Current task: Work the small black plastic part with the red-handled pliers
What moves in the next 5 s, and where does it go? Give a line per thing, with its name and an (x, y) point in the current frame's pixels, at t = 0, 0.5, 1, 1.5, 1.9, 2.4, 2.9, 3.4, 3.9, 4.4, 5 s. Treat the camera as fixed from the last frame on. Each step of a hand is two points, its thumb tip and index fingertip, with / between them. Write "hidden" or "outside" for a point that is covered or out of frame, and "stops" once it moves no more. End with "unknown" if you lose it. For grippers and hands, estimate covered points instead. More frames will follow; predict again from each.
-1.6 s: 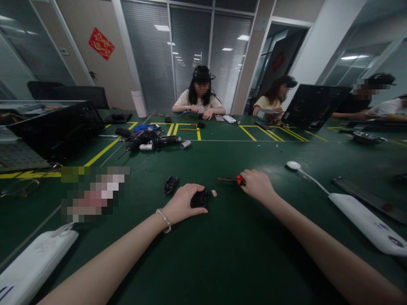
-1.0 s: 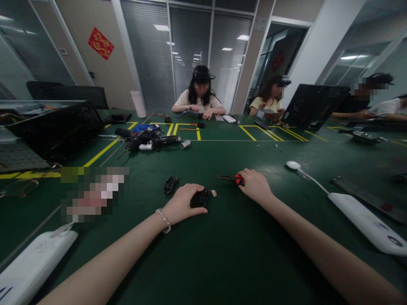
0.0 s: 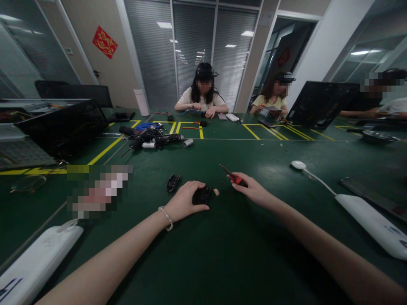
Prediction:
red-handled pliers: (235, 178) (222, 195) stops
right hand: (234, 185)/(229, 176) (225, 197)/(222, 189) (226, 195)/(222, 187) stops

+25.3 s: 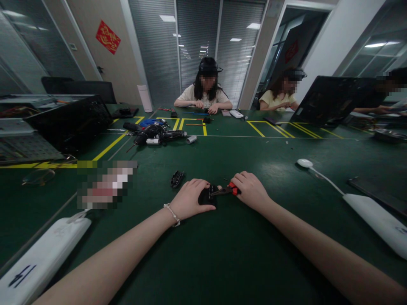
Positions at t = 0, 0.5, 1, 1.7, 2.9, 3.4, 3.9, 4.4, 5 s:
red-handled pliers: (232, 189) (232, 188) (233, 186) (240, 179) (237, 182) (232, 187) stops
right hand: (237, 188)/(232, 184) (236, 189)/(232, 183) (237, 188)/(231, 181) (238, 180)/(239, 177) (242, 182)/(232, 176) (238, 187)/(229, 181) stops

